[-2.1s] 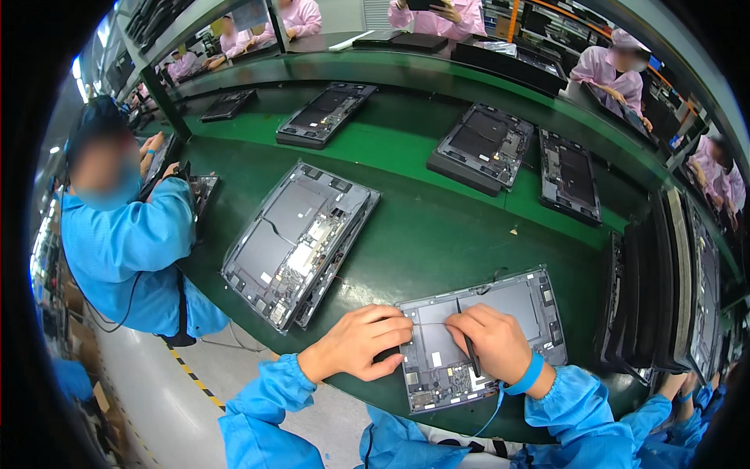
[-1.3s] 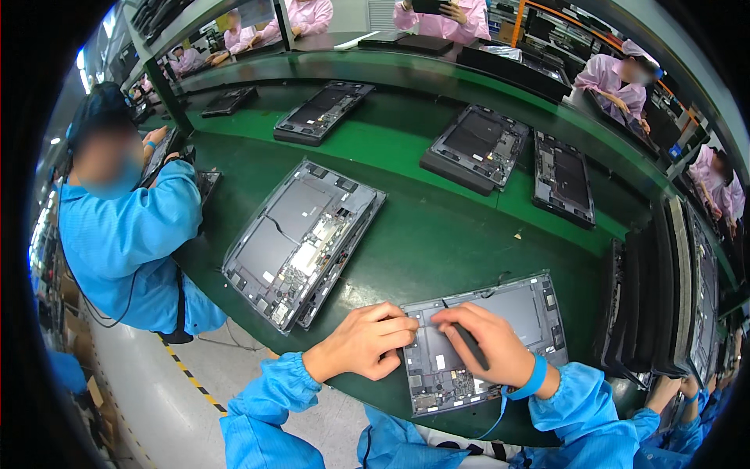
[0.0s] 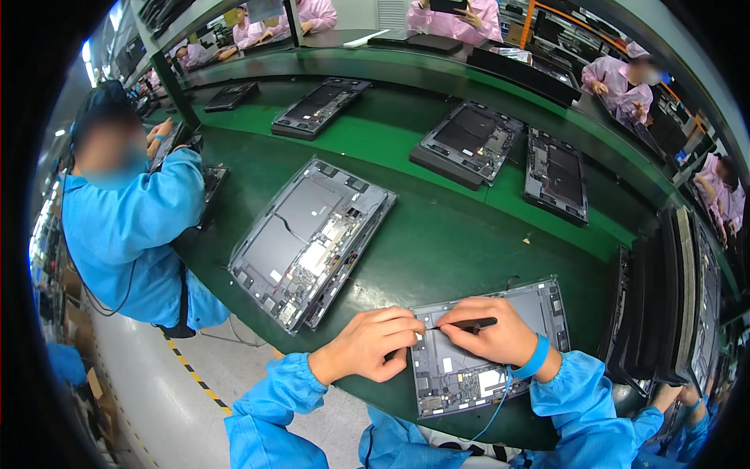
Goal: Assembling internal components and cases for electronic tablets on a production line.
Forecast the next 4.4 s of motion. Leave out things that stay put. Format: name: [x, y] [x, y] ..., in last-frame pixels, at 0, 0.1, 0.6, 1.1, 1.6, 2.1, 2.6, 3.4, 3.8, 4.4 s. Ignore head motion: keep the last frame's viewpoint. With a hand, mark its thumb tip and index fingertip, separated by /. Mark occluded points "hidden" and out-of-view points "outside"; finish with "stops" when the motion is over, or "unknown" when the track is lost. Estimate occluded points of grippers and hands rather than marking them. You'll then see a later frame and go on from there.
open gray tablet chassis: [490, 347] [491, 346] [491, 347] [489, 348] [488, 353] [489, 351] [488, 349] [488, 348] [489, 348] [485, 361]
black tweezers: [465, 325] [469, 329] [463, 333] [464, 372] [465, 401] [478, 411] [472, 412] [502, 410] [499, 414] [519, 413]
left hand: [399, 348]/[411, 342] [401, 347]/[411, 341] [403, 344]/[414, 339] [403, 344]/[416, 340] [417, 380]/[435, 358] [416, 384]/[437, 364] [415, 390]/[436, 372] [416, 412]/[438, 386] [416, 412]/[437, 387] [475, 353]/[472, 329]
right hand: [447, 331]/[444, 326] [449, 332]/[445, 326] [447, 336]/[443, 330] [447, 363]/[443, 350] [449, 384]/[444, 370] [453, 392]/[454, 381] [451, 394]/[449, 382] [482, 391]/[484, 382] [479, 389]/[484, 383] [499, 398]/[502, 396]

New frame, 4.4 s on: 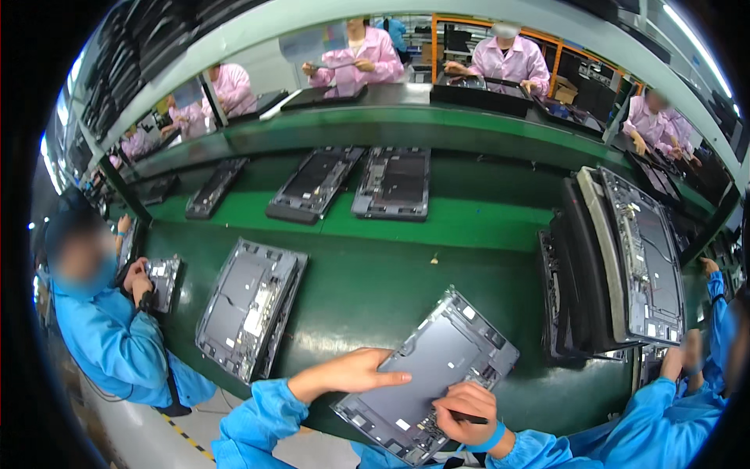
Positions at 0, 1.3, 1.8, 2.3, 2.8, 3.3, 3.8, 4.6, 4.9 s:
open gray tablet chassis: [428, 378] [446, 186] stops
open gray tablet chassis: [393, 182] [369, 211] [393, 284] [375, 309] [389, 308] [393, 318] [410, 339] [427, 393] [454, 391]
black tweezers: [464, 416] hidden hidden hidden hidden hidden hidden hidden [545, 410]
left hand: [405, 373]/[404, 352] [336, 227]/[338, 224] [357, 330]/[347, 312] [341, 395]/[316, 358] [350, 364]/[333, 336] [355, 389]/[336, 362] [373, 370]/[356, 345] [418, 422]/[397, 380] [458, 450]/[467, 410]
right hand: [441, 407]/[441, 405] [627, 322]/[627, 318] [632, 276]/[631, 275] [628, 319]/[627, 319] [556, 348]/[556, 348] [485, 353]/[485, 354] [430, 437]/[435, 434] outside [533, 392]/[524, 383]

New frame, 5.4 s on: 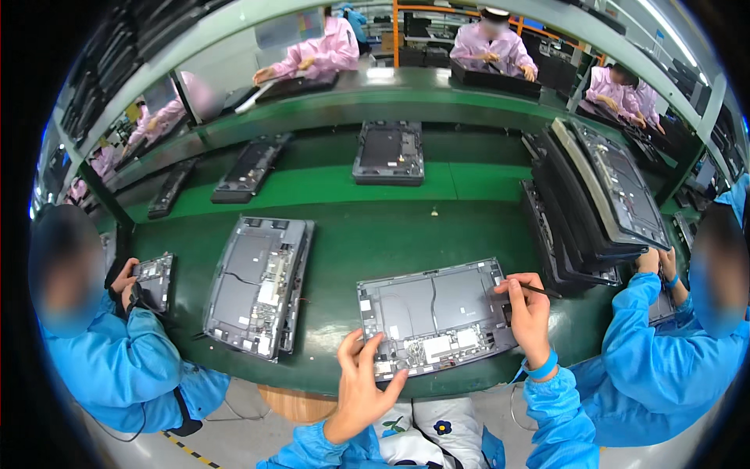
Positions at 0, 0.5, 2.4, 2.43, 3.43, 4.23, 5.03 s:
black tweezers: [530, 288] [451, 357] [467, 315] [464, 309] [420, 321] [415, 299] [416, 299]
left hand: [404, 373]/[378, 334] [399, 354]/[399, 345] [377, 344]/[374, 326] [375, 335]/[369, 316] [377, 341]/[379, 322] [374, 335]/[379, 323] [372, 335]/[378, 325]
right hand: [509, 285]/[504, 282] [421, 359]/[419, 348] [428, 315]/[424, 322] [427, 307]/[423, 314] [411, 313]/[395, 302] [394, 310]/[392, 305] [396, 308]/[395, 303]

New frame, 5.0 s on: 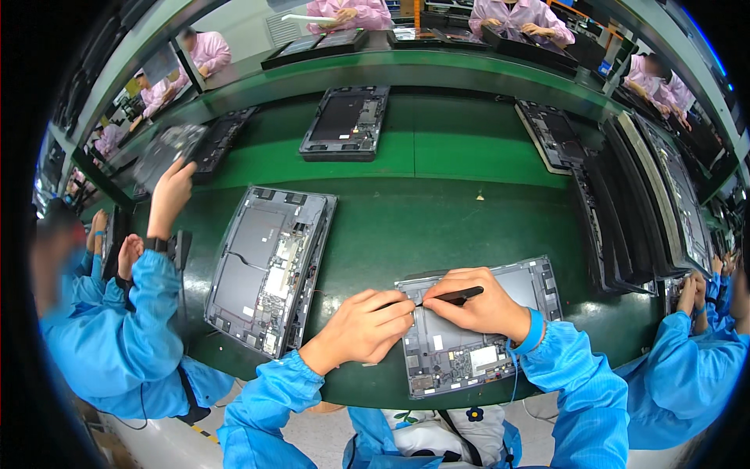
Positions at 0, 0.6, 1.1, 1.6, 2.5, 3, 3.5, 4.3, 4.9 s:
open gray tablet chassis: [478, 326] [480, 327] [481, 323] [481, 322] [483, 318] [480, 317] [478, 318] [479, 308] [346, 129]
black tweezers: [454, 295] [457, 300] [469, 335] [473, 341] [476, 348] [471, 355] [493, 353] [504, 355] hidden
left hand: [400, 333]/[407, 322] [405, 333]/[412, 317] [418, 356]/[434, 324] [416, 362]/[431, 333] [420, 358]/[432, 333] [418, 362]/[431, 332] [415, 379]/[430, 351] [458, 296]/[435, 281] [375, 127]/[341, 123]
right hand: [430, 305]/[429, 298] [432, 308]/[433, 303] [442, 337]/[443, 329] [442, 349]/[443, 342] [447, 346]/[446, 340] [447, 353]/[445, 349] [469, 346]/[469, 345] [484, 342]/[484, 338] outside

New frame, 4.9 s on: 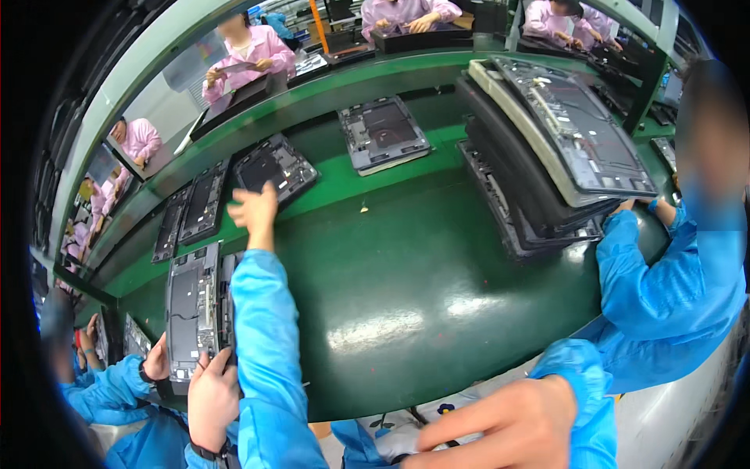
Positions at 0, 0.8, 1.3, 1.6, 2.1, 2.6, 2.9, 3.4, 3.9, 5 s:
open gray tablet chassis: [383, 134] [405, 139] [432, 334] [407, 343] [412, 331] [407, 321] [407, 325] [408, 318] [407, 320] [414, 322]
black tweezers: hidden hidden [485, 328] [477, 331] [463, 338] [446, 346] [437, 354] [429, 370] [428, 358] [457, 360]
left hand: [288, 177]/[261, 182] [354, 148]/[356, 150] [397, 404]/[393, 381] [371, 401]/[328, 368] [395, 387]/[373, 370] [383, 360]/[379, 346] [387, 362]/[383, 350] [388, 351]/[384, 344] [387, 338]/[389, 301] [385, 393]/[383, 368]
right hand: outside [489, 322]/[483, 306] [472, 308]/[470, 299] [493, 314]/[496, 298] [505, 281]/[498, 276] [419, 345]/[415, 337] [413, 351]/[410, 345] [409, 353]/[409, 350] [411, 348]/[413, 347] [430, 349]/[429, 346]

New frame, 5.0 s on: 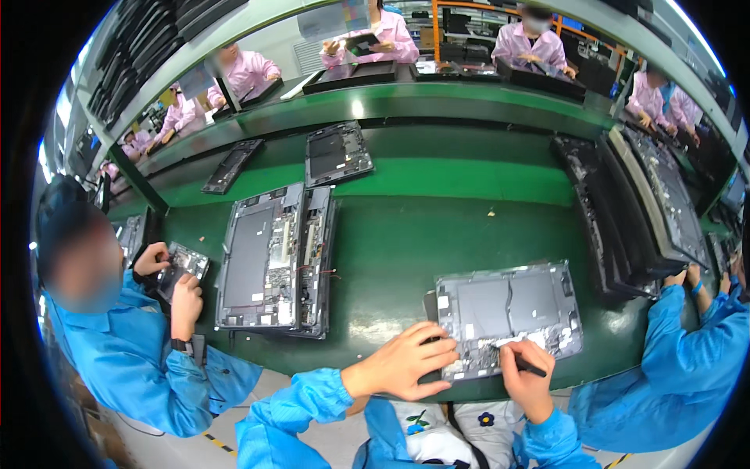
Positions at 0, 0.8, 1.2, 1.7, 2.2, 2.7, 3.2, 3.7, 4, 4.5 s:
black tweezers: [527, 366] [502, 325] [500, 325] [488, 304] [486, 314] [505, 309] [492, 298] [491, 295] [491, 295] [488, 328]
left hand: [446, 385]/[455, 360] [439, 342]/[451, 326] [431, 342]/[451, 329] [430, 334]/[449, 324] [434, 338]/[447, 327] [434, 334]/[450, 323] [431, 331]/[449, 321] [431, 330]/[447, 321] [431, 330]/[447, 321] [439, 329]/[451, 320]
right hand: [505, 350]/[504, 348] [486, 313]/[484, 305] [483, 311]/[481, 305] [470, 308]/[464, 285] [468, 309]/[463, 300] [481, 307]/[476, 289] [469, 310]/[464, 304] [468, 308]/[465, 304] [468, 309]/[465, 303] [471, 323]/[469, 317]

